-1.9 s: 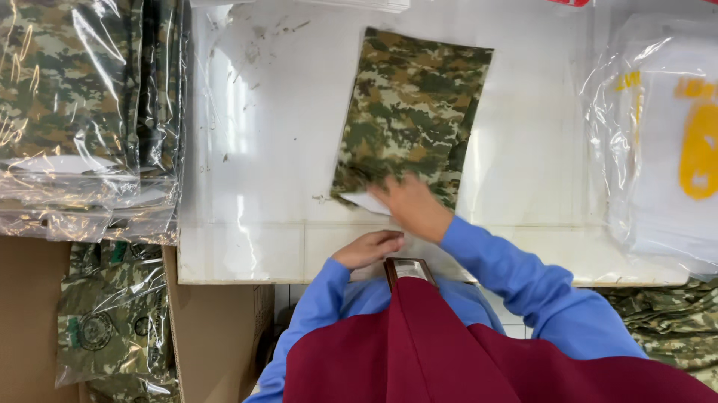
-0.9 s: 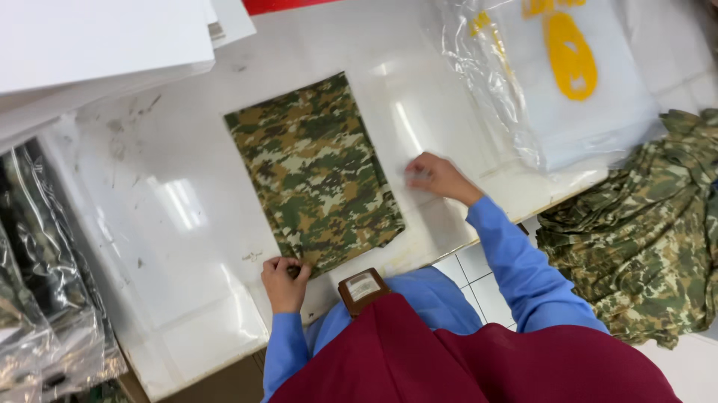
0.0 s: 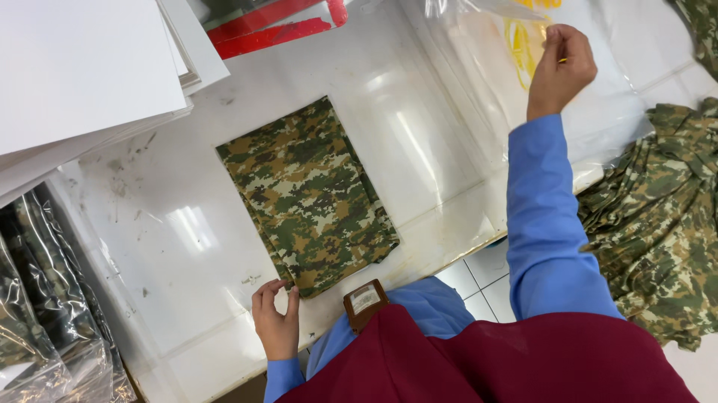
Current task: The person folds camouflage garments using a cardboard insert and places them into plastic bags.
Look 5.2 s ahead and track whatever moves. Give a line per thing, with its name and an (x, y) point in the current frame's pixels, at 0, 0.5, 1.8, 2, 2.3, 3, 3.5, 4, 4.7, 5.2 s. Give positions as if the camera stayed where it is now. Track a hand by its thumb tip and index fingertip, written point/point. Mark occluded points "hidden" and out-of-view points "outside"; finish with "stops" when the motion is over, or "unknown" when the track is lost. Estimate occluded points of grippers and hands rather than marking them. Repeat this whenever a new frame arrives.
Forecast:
clear plastic bag with yellow logo: (518, 34) (302, 186) (276, 220) (263, 226) (252, 231) (238, 239) (242, 252) (269, 232) (249, 152) (260, 95)
left hand: (297, 292)/(288, 285) (287, 228)/(283, 215) (337, 250)/(339, 245) (320, 250)/(323, 245) (312, 248)/(312, 245) (315, 253)/(319, 253) (329, 261)/(318, 251) (273, 309)/(253, 303) (244, 245)/(247, 243) (210, 138)/(205, 141)
right hand: (549, 36)/(544, 39) (328, 272)/(324, 247) (339, 250)/(344, 253) (330, 259)/(332, 254) (330, 258)/(340, 248) (323, 266)/(327, 256) (343, 251)/(327, 234) (378, 237)/(366, 221) (346, 188)/(340, 176) (287, 75)/(293, 57)

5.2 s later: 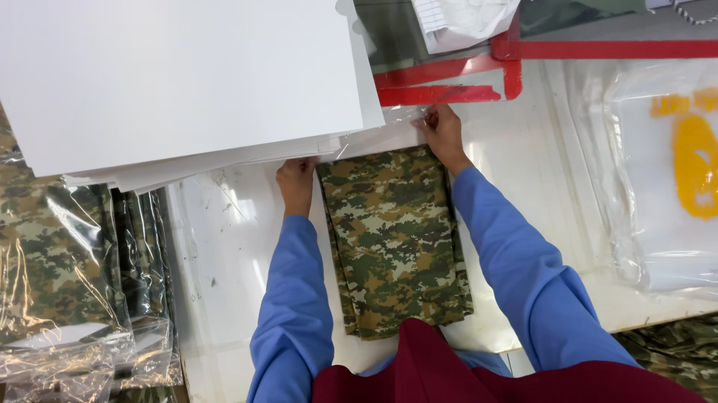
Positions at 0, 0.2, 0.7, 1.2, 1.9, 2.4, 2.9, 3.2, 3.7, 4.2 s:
folded camouflage garment: (393, 241) (393, 241) (393, 241) (414, 268) (402, 266) (412, 266) (417, 265) (391, 221) (374, 215) (368, 262)
clear plastic bag with yellow logo: (376, 132) (365, 143) (333, 171) (334, 160) (371, 146) (404, 236) (413, 246) (390, 212) (373, 211) (369, 255)
left hand: (313, 158)/(308, 160) (318, 186)/(314, 176) (345, 268)/(327, 247) (407, 179)/(411, 160) (332, 225)/(330, 206) (367, 348)/(378, 328) (387, 357)/(347, 320) (364, 300)/(344, 291) (355, 302)/(346, 301) (321, 335)/(322, 333)
right hand: (410, 120)/(423, 105) (425, 138)/(425, 114) (428, 170)/(433, 153) (441, 191)/(445, 178) (454, 197)/(446, 195) (496, 328)/(492, 330) (472, 342)/(494, 290) (449, 292)/(474, 257) (453, 276)/(454, 254) (478, 292)/(472, 289)

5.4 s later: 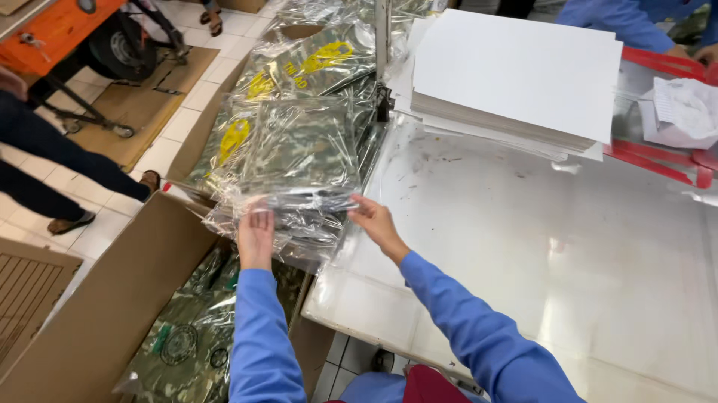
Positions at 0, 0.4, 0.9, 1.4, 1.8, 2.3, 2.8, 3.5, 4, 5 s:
folded camouflage garment: (301, 151) (301, 149) (291, 138) stops
clear plastic bag with yellow logo: (301, 159) (301, 156) (290, 144) stops
camouflage T-shirt: hidden hidden hidden outside outside outside outside outside (511, 267) (522, 260)
left hand: (243, 211)/(251, 205) (290, 203)/(280, 209) unknown
right hand: (349, 212)/(350, 194) (326, 234)/(333, 206) (455, 360)/(457, 350) outside outside outside outside outside (565, 313)/(587, 306) (622, 317)/(629, 301)

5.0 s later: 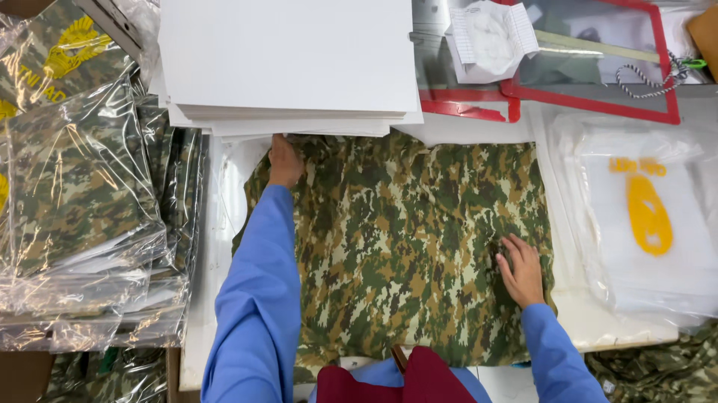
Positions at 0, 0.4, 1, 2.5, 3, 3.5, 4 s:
camouflage T-shirt: (398, 246) (393, 228) (409, 268) (409, 268) (409, 268) (409, 268) (406, 250)
white cardboard insert: (286, 54) (286, 54) (286, 54) (341, 141) (313, 257) (311, 262) (374, 221)
left hand: (301, 152)/(279, 122) (306, 167)/(265, 146) (280, 321)/(247, 313) (260, 295)/(238, 283) (295, 332)/(221, 317) (295, 330)/(219, 317) (317, 379)/(317, 396)
right hand: (497, 257)/(500, 239) (485, 163)/(507, 143) (386, 115)/(376, 79) (429, 195)/(434, 185) (384, 280)/(389, 276) (385, 284)/(399, 298) (353, 296)/(346, 268)

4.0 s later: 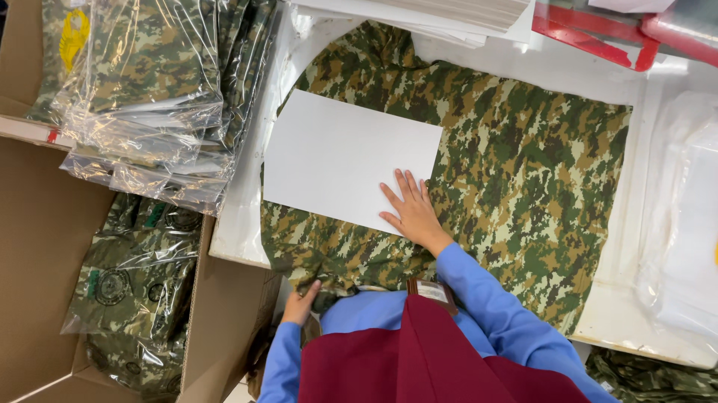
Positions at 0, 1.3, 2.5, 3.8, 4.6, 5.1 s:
camouflage T-shirt: (449, 185) (469, 159) (465, 168) (486, 225) (501, 214) (504, 215)
left hand: (325, 285)/(321, 301) (343, 125)/(331, 117) (336, 94)/(332, 72) (365, 204)/(368, 206) (357, 202)/(352, 201) (355, 189)/(348, 189)
right hand: (380, 219)/(380, 191) (502, 264)/(494, 244) (612, 151)/(648, 131) (660, 251)/(708, 249) (363, 200)/(379, 192) (363, 205)/(361, 196)

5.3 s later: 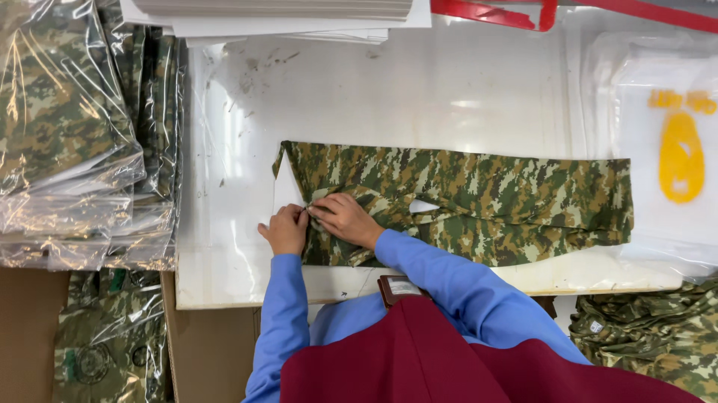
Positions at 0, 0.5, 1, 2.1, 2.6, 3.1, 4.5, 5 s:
camouflage T-shirt: (449, 207) (456, 207) (445, 213) (450, 206) (452, 204) (453, 206) (351, 196) (368, 140)
small clear plastic clip: hidden hidden hidden outside (292, 206) (291, 212) (277, 196) hidden
left hand: (306, 216)/(303, 218) (313, 206)/(308, 211) (308, 213)/(305, 212) (305, 212)/(300, 216) (304, 214)/(298, 218) (303, 216)/(296, 220) (258, 229)/(257, 231) (379, 273)/(385, 276)
right hand: (312, 224)/(305, 213) (314, 235)/(311, 225) outside outside (290, 202)/(284, 212) (292, 213)/(292, 215) (341, 224)/(352, 192) (441, 182)/(430, 165)

